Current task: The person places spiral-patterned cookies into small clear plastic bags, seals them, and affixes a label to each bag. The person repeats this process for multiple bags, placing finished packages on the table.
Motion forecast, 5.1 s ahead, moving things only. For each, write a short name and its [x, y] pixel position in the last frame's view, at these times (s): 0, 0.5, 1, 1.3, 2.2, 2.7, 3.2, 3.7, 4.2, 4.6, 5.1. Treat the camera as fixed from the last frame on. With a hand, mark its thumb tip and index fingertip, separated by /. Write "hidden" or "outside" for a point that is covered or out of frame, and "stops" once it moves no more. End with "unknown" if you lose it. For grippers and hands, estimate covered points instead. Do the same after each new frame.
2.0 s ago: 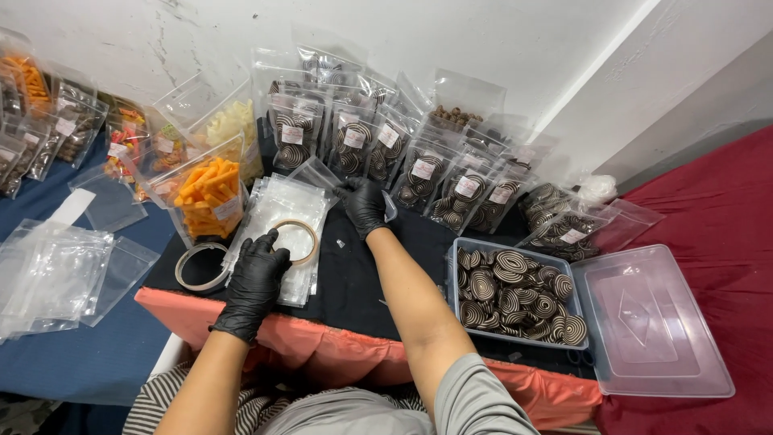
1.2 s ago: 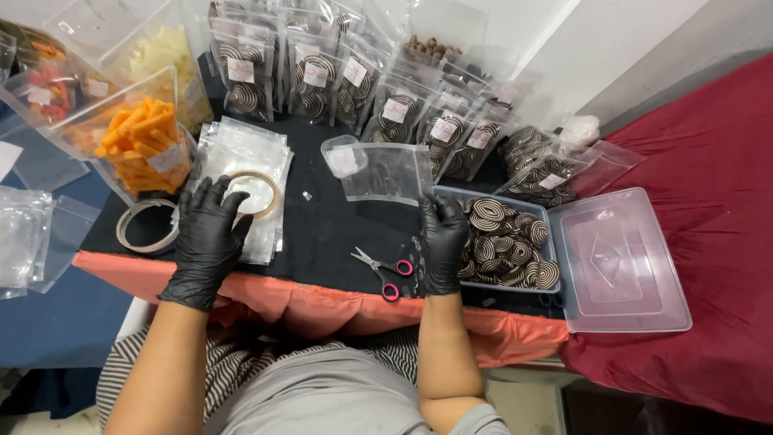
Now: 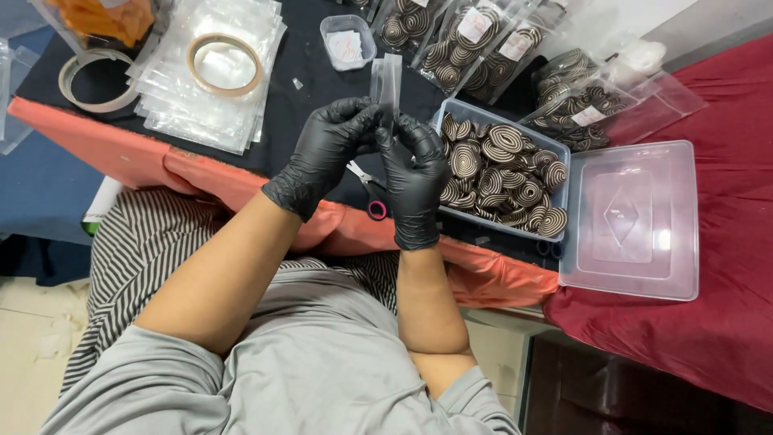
small clear zip bag: [385, 89] [377, 94] [374, 96] [376, 98] [377, 82] [383, 82] [413, 60] [376, 79] [393, 88] [411, 78] [388, 94]
left hand: [381, 106]/[380, 108] [371, 113]/[370, 118] [366, 113]/[364, 119] [367, 115]/[366, 120] [376, 105]/[375, 106] [383, 107]/[383, 106] [408, 126]/[406, 124] [404, 124]/[408, 126] [442, 127]/[422, 136] [424, 111]/[423, 78] [426, 88]/[372, 104]
right hand: [382, 126]/[395, 119] [367, 137]/[385, 127] [360, 138]/[378, 125] [359, 142]/[378, 126] [374, 133]/[389, 119] [388, 130]/[402, 116] [408, 139]/[433, 95] [408, 131]/[420, 97] [453, 121]/[446, 103] [444, 116]/[442, 85] [426, 138]/[419, 129]

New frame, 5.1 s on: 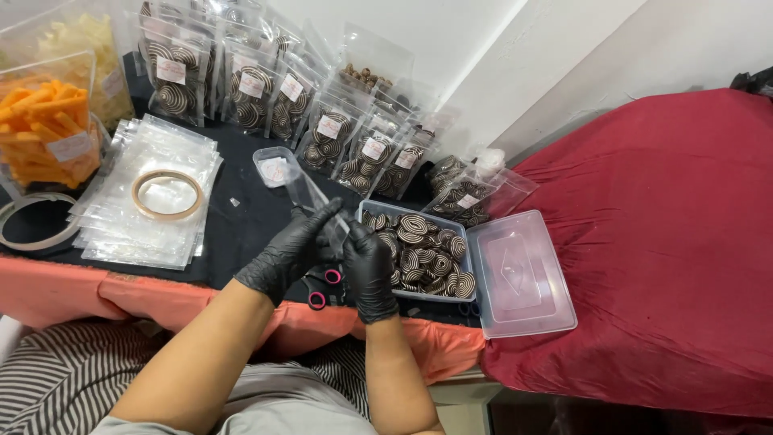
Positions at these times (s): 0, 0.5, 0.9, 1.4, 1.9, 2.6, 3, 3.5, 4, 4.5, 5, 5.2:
small clear zip bag: [315, 203] [323, 202] [329, 161] [333, 197] [327, 202] [320, 208] [325, 218] [302, 219] [314, 225] [317, 228] [321, 229] [326, 230]
spiral-patterned cookie: hidden hidden hidden hidden hidden hidden hidden hidden hidden [432, 236] [344, 240] hidden
left hand: [344, 198]/[302, 211] [357, 196]/[306, 202] [341, 204]/[326, 190] [318, 191]/[314, 181] [278, 173]/[278, 172] [297, 162]/[261, 161] [317, 238]/[336, 191] [311, 251]/[332, 202] [318, 253]/[326, 197] [326, 261]/[334, 199] [332, 268]/[344, 203] [332, 270]/[347, 205]
right hand: [350, 232]/[343, 226] [340, 248]/[354, 225] [337, 225]/[342, 217] [352, 228]/[348, 224] [355, 232]/[348, 226] [335, 241]/[332, 236] [345, 218]/[335, 222] [354, 232]/[345, 228] [424, 252]/[431, 241] [436, 243]/[450, 231] [361, 247]/[367, 237] [357, 248]/[356, 235]

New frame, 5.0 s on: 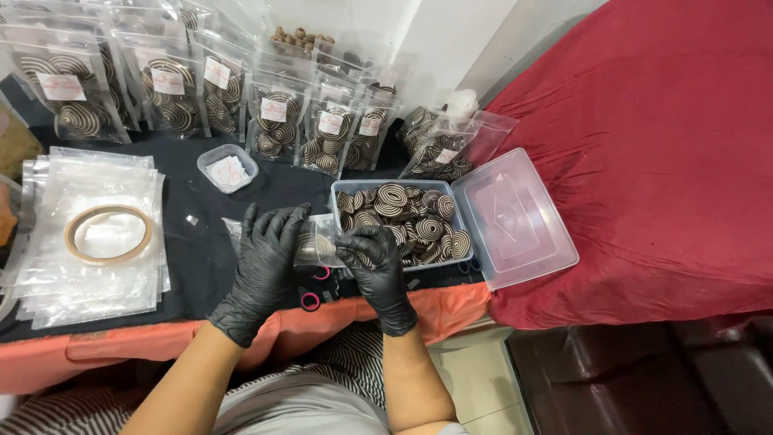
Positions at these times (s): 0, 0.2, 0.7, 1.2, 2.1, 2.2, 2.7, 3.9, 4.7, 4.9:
small clear zip bag: [290, 239] [295, 241] [278, 237] [287, 240] [295, 239] [298, 238] [316, 237] [311, 245] [293, 235] [298, 236]
spiral-patterned cookie: [318, 248] hidden hidden hidden hidden hidden [285, 235] [284, 254] hidden hidden
spiral-patterned cookie: [393, 195] [393, 195] [393, 195] [390, 194] [305, 249] [306, 247] [310, 237] [302, 255] hidden hidden
left hand: [315, 274]/[308, 203] [315, 276]/[312, 206] [291, 269]/[280, 203] [299, 270]/[290, 206] [314, 270]/[302, 205] [320, 274]/[303, 207] [289, 239]/[280, 223] [307, 273]/[283, 205] [288, 239]/[278, 211] [295, 243]/[282, 207]
right hand: [338, 250]/[341, 238] [333, 256]/[328, 240] [365, 230]/[356, 225] [396, 203]/[405, 192] [325, 255]/[327, 238] [317, 258]/[318, 247] [332, 256]/[327, 239] [332, 247]/[329, 239] [397, 201]/[396, 193] [384, 212]/[389, 187]

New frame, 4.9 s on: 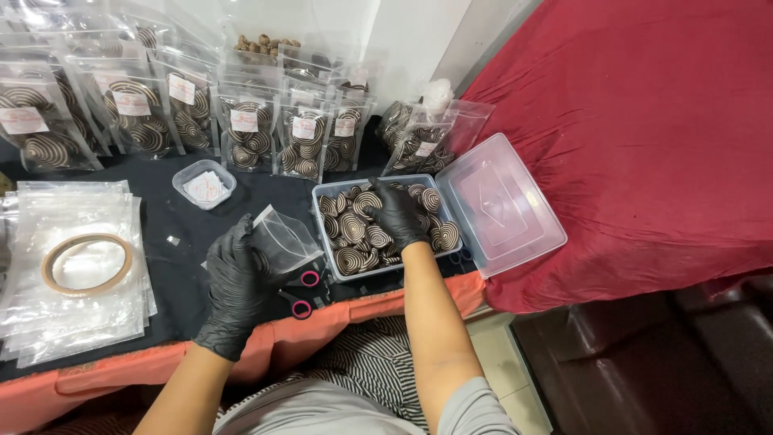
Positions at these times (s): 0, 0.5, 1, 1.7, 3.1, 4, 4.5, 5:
spiral-patterned cookie: [367, 205] [321, 216] [289, 255] [286, 253] [283, 243] stops
left hand: [272, 251]/[252, 216] [257, 246]/[258, 212] [300, 264]/[263, 220] [297, 282]/[258, 212] [272, 248]/[259, 232] [276, 249]/[263, 233] [274, 248]/[261, 231] [270, 247]/[257, 231]
right hand: [367, 210]/[369, 184] [330, 212]/[343, 200] [306, 240]/[299, 233] [292, 251]/[288, 235] [362, 202]/[364, 197] [353, 207]/[356, 206] [405, 182]/[408, 187] [362, 203]/[358, 199]

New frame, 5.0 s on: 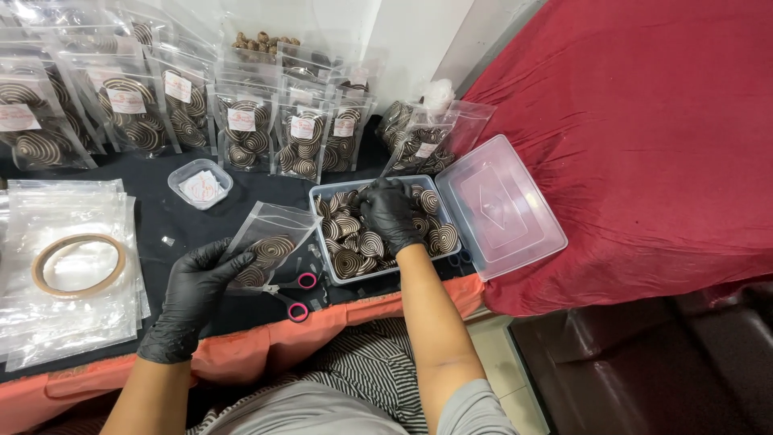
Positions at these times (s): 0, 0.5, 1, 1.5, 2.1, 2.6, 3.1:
spiral-patterned cookie: hidden hidden hidden hidden [345, 194] [303, 224] [368, 209]
right hand: [361, 206]/[357, 202] [372, 192]/[376, 194] [379, 186]/[386, 184] [356, 221]/[357, 214] [351, 196]/[351, 187] [313, 215]/[316, 206] [368, 216]/[367, 207]

